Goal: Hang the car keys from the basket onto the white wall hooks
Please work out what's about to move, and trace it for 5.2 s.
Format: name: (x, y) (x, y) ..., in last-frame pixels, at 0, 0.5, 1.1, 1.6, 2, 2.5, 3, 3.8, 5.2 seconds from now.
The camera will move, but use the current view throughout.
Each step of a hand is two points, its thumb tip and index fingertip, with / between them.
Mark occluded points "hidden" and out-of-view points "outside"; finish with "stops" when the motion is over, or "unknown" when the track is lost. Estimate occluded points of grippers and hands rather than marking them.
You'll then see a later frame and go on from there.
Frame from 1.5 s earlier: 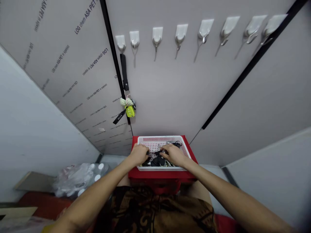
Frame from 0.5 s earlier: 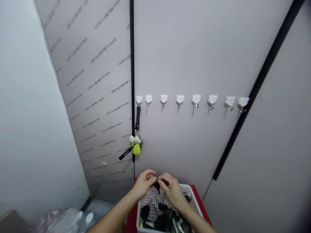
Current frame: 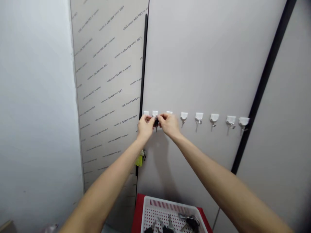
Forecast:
key bunch with silver clip: hidden hidden (189, 222) (183, 219) (178, 217) (169, 209) (170, 138) (166, 139) (166, 139)
left hand: (154, 119)/(152, 120) (151, 126)/(150, 125) (153, 206)/(155, 199) (154, 205)/(159, 200) (176, 223)/(180, 216) (166, 189)/(169, 194) (168, 138)/(168, 136) (160, 200)/(162, 195) (165, 216)/(165, 209)
right hand: (158, 117)/(156, 121) (156, 122)/(153, 120) (190, 220)/(184, 215) unknown

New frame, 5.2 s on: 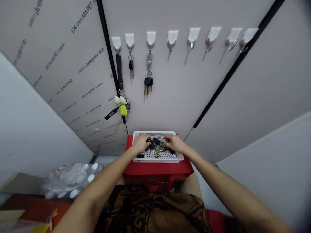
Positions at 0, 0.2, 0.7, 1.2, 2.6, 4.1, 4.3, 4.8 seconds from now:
key bunch with brass oval charm: (161, 148) (161, 147) (163, 139) (163, 136) (167, 74) stops
bunch of large black-headed keys: hidden hidden hidden hidden (148, 148) (159, 128) (170, 99) (187, 57)
left hand: (150, 143)/(151, 139) (149, 143)/(150, 141) (159, 144)/(161, 136) (162, 139)/(163, 143) (155, 100)/(158, 94) (159, 124)/(160, 123) (171, 99)/(168, 93) (190, 61)/(189, 52)
right hand: (164, 144)/(162, 140) (162, 152)/(160, 143) (164, 132)/(163, 137) (166, 124)/(166, 129) (173, 85)/(171, 83) (161, 121)/(160, 125) (176, 90)/(176, 95) (196, 43)/(193, 46)

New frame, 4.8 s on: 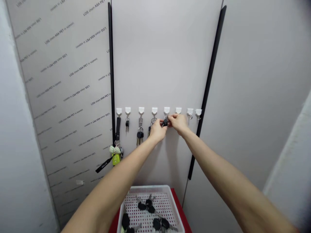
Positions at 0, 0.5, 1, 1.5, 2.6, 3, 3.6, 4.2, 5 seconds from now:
bunch of several black-headed keys: (147, 205) (147, 205) (145, 205) (146, 192) (179, 122) stops
black car keys on ring: (127, 223) (127, 223) (127, 223) (127, 223) (127, 223) (127, 223) (125, 218) (145, 184) (186, 136)
left hand: (166, 128)/(165, 122) (141, 187)/(143, 181) (140, 208)/(143, 205) (144, 196)/(145, 192) (180, 131)/(179, 121) (159, 172)/(162, 165) (128, 196)/(133, 193) (145, 181)/(146, 180) (181, 131)/(183, 130)
right hand: (168, 117)/(167, 119) (156, 184)/(152, 182) (148, 208)/(145, 202) (151, 191)/(150, 193) (180, 117)/(179, 119) (180, 145)/(177, 141) (123, 227)/(126, 221) (147, 175)/(148, 177) (188, 129)/(187, 129)

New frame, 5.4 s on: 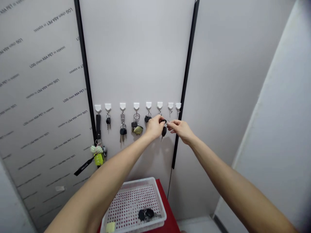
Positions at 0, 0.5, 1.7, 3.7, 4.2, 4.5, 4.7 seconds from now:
black car keys on ring: (164, 129) (171, 119) stops
black keys with linked metal rings: (146, 214) (146, 214) (143, 209) (178, 121) stops
left hand: (164, 123)/(165, 122) (169, 125)/(172, 120) (139, 212)/(144, 210) unknown
right hand: (168, 122)/(169, 125) (172, 112)/(172, 114) (145, 204)/(142, 206) unknown

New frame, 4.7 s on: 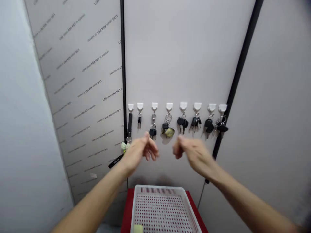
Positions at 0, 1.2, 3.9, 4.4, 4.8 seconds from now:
black strap keychain with neon yellow charm: (128, 140) (129, 143) (148, 201) stops
bunch of large black-headed keys: (182, 123) (182, 123) (182, 123) (182, 123) (186, 114)
bunch of several black-headed keys: (196, 122) (196, 122) (196, 122) (199, 128) (202, 134)
left hand: (149, 133)/(156, 156) (131, 123)/(129, 123) unknown
right hand: (176, 142)/(174, 161) (142, 124)/(144, 124) (211, 133)/(215, 127) unknown

